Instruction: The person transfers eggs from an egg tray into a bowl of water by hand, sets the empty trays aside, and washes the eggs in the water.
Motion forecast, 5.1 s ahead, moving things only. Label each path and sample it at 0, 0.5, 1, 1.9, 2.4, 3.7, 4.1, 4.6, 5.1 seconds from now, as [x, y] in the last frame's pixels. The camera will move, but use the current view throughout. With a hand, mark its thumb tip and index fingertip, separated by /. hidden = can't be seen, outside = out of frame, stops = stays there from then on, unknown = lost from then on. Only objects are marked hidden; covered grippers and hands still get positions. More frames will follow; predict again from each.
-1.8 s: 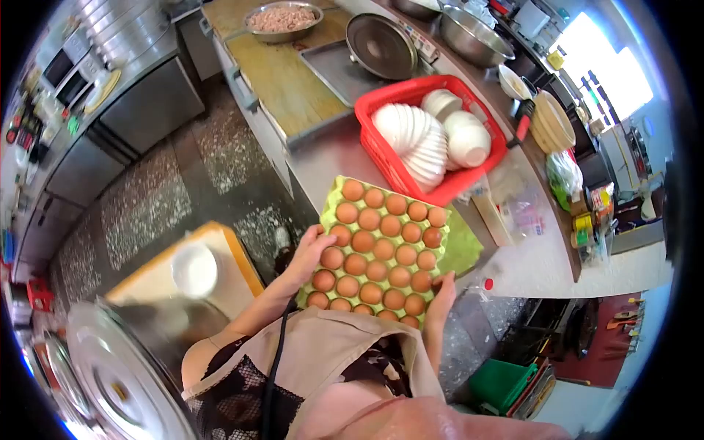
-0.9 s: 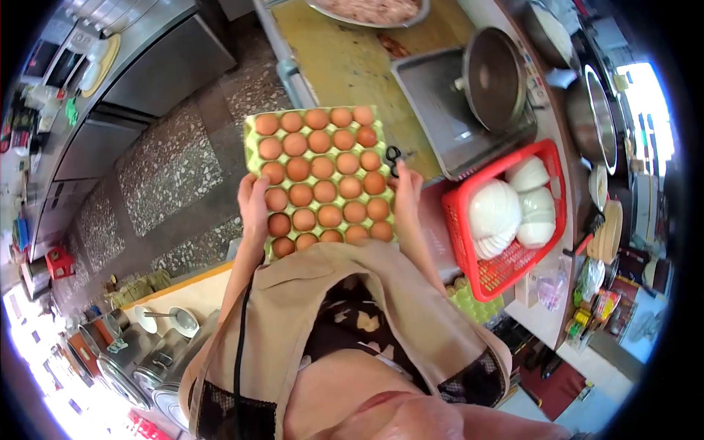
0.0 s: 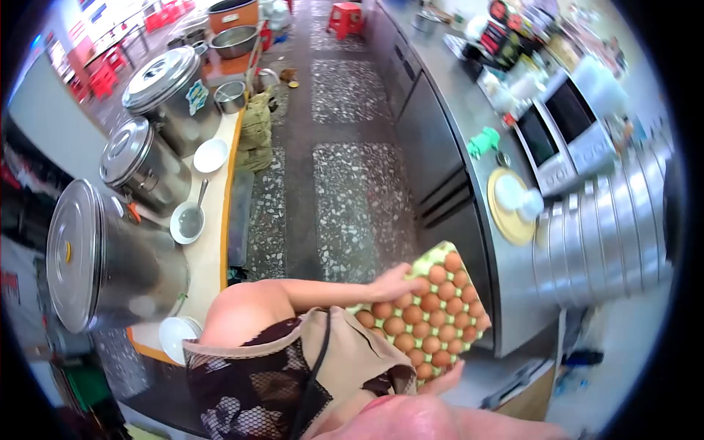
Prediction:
green cardboard egg tray: [429, 317] [349, 122] [271, 56] [243, 59] [243, 68] [241, 63] stops
brown egg: hidden hidden hidden hidden hidden [254, 47] [248, 31] [242, 37] [238, 42]
brown egg: hidden hidden hidden hidden hidden [249, 60] [250, 60] [246, 52] [241, 38]
left hand: [421, 284]/[413, 273] [312, 111]/[310, 117] [243, 66]/[243, 73] [226, 65]/[228, 71] [229, 82]/[233, 89] [236, 72]/[240, 72] stops
right hand: [463, 362]/[455, 351] [402, 113]/[397, 116] [298, 35]/[296, 39] [248, 45]/[250, 48] [245, 53]/[245, 56] [264, 58]/[255, 57] [252, 37]/[247, 44] [251, 56]/[248, 56] [239, 45]/[237, 43]

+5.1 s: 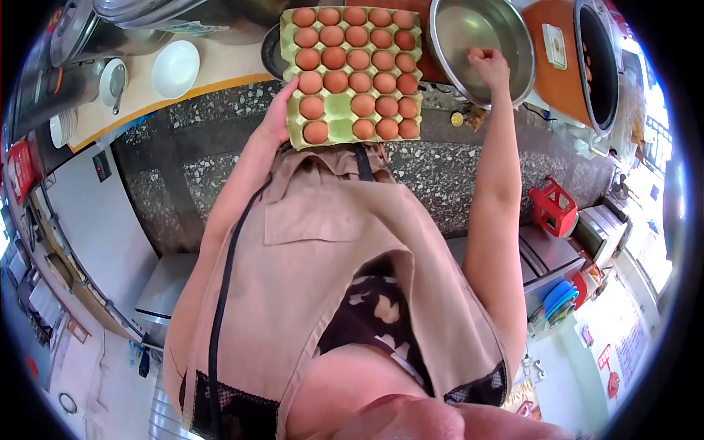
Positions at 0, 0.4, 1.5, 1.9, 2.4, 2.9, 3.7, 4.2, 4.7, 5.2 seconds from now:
brown egg: [475, 55] [462, 49] [462, 49] [462, 49] hidden hidden hidden hidden hidden hidden
brown egg: [408, 83] [470, 70] [470, 70] [470, 70] hidden hidden hidden hidden hidden hidden
brown egg: [310, 82] [309, 83] [307, 80] [309, 79] [470, 47] hidden hidden hidden hidden hidden
brown egg: [331, 36] [330, 36] [330, 35] [330, 34] [331, 34] [332, 35] [327, 34] [481, 26] hidden hidden
brown egg: hidden hidden hidden hidden [306, 35] [306, 37] [306, 37] [306, 35] [305, 37] [319, 22]
right hand: [471, 56]/[483, 51] [371, 71]/[374, 54] [303, 85]/[327, 81] [306, 89]/[330, 89] [470, 47]/[481, 50] [419, 28]/[427, 17] [327, 39]/[331, 32] [478, 26]/[493, 31] [385, 17]/[399, 18] [321, 10]/[327, 11]

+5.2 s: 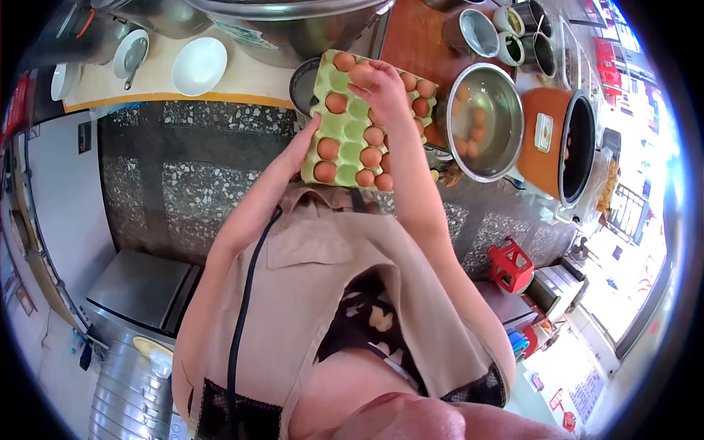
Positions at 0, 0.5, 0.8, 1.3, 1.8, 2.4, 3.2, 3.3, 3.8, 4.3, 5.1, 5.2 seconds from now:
brown egg: [344, 62] [353, 56] [483, 118] hidden hidden hidden hidden hidden hidden hidden hidden hidden
brown egg: [389, 74] [389, 74] [389, 73] [390, 75] [413, 88] hidden hidden hidden hidden hidden hidden hidden
brown egg: [385, 93] [385, 93] [385, 92] [386, 94] [385, 93] [415, 96] hidden hidden hidden hidden hidden hidden
brown egg: [328, 148] [327, 149] [328, 149] [329, 149] [327, 148] [328, 149] [329, 148] [328, 148] [330, 149] [466, 132] hidden hidden
brown egg: hidden hidden [325, 171] [326, 171] [325, 170] [325, 171] [325, 171] [325, 170] [325, 172] [326, 171] [332, 174] [364, 172]
right hand: [369, 65]/[371, 66] [355, 60]/[360, 54] [485, 116]/[492, 117] [434, 90]/[438, 87] [431, 82]/[416, 72] [422, 104]/[424, 91] [347, 110]/[351, 89] [337, 110]/[340, 89] [329, 161]/[338, 146] [466, 131]/[475, 127] [332, 188]/[336, 165] [362, 181]/[366, 163]

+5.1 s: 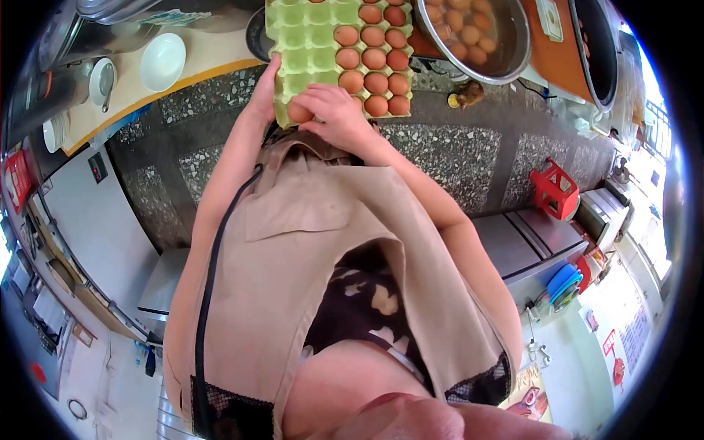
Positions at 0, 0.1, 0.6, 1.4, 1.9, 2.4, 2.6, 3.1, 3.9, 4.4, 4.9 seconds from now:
brown egg: [300, 110] [329, 95] hidden hidden hidden hidden hidden hidden hidden hidden hidden
brown egg: [374, 58] [373, 58] hidden hidden [373, 57] [387, 52] [400, 56] hidden hidden hidden hidden
brown egg: [373, 36] [372, 36] hidden hidden [372, 35] [382, 30] [387, 28] [399, 23] hidden hidden hidden
brown egg: hidden hidden hidden hidden [346, 36] [345, 35] [345, 35] [344, 35] [344, 35] [344, 35] [430, 18]
right hand: [307, 126]/[301, 99] [328, 106]/[329, 86] [346, 86]/[364, 81] [409, 35]/[421, 30] [379, 60]/[382, 46] [388, 61]/[395, 49] [396, 36]/[389, 30] [402, 34]/[409, 19] [392, 61]/[414, 56] [343, 39]/[370, 45] [426, 29]/[433, 21]

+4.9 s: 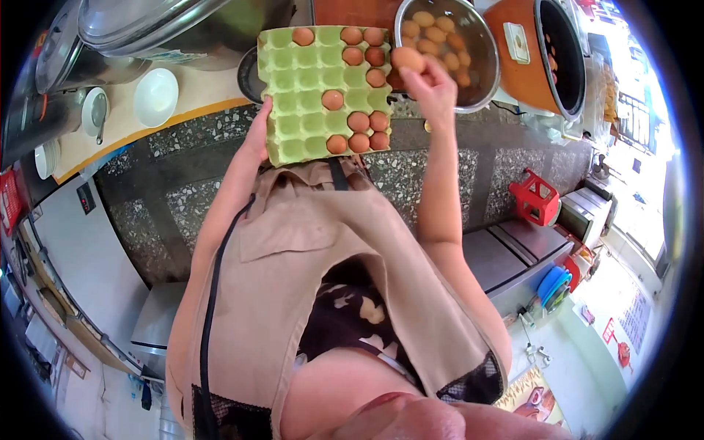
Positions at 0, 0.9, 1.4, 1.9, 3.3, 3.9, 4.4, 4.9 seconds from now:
brown egg: [332, 100] [372, 95] hidden hidden hidden hidden hidden hidden
brown egg: [378, 121] [375, 122] [373, 122] [438, 71] hidden hidden hidden hidden
brown egg: [380, 141] hidden hidden hidden [400, 111] hidden hidden hidden
brown egg: [359, 143] hidden hidden hidden hidden [361, 142] [378, 139] hidden
right hand: [404, 71]/[410, 62] [364, 108]/[366, 90] [367, 130]/[364, 116] [442, 77]/[451, 67] [399, 114]/[406, 111] [403, 111]/[412, 96] [380, 146]/[383, 126] [346, 152]/[345, 127]

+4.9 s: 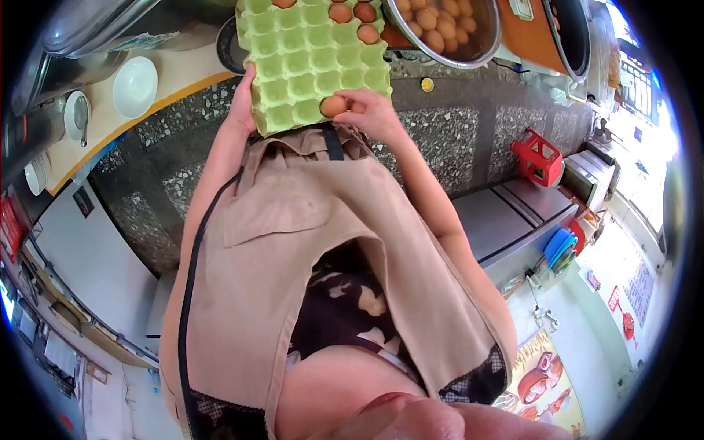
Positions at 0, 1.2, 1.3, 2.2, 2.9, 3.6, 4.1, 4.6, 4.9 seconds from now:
left hand: [255, 63]/[282, 63] [252, 68]/[278, 72] [250, 65]/[278, 62] [250, 76]/[276, 77] [249, 73]/[275, 73] [249, 73]/[274, 73] [251, 73]/[274, 73] [252, 73]/[280, 73] unknown
right hand: [341, 114]/[338, 88] [361, 16]/[366, 18] [368, 16]/[371, 16] [344, 13]/outside [350, 7]/[352, 3] outside outside [376, 55]/[373, 29] [373, 49]/[375, 28]

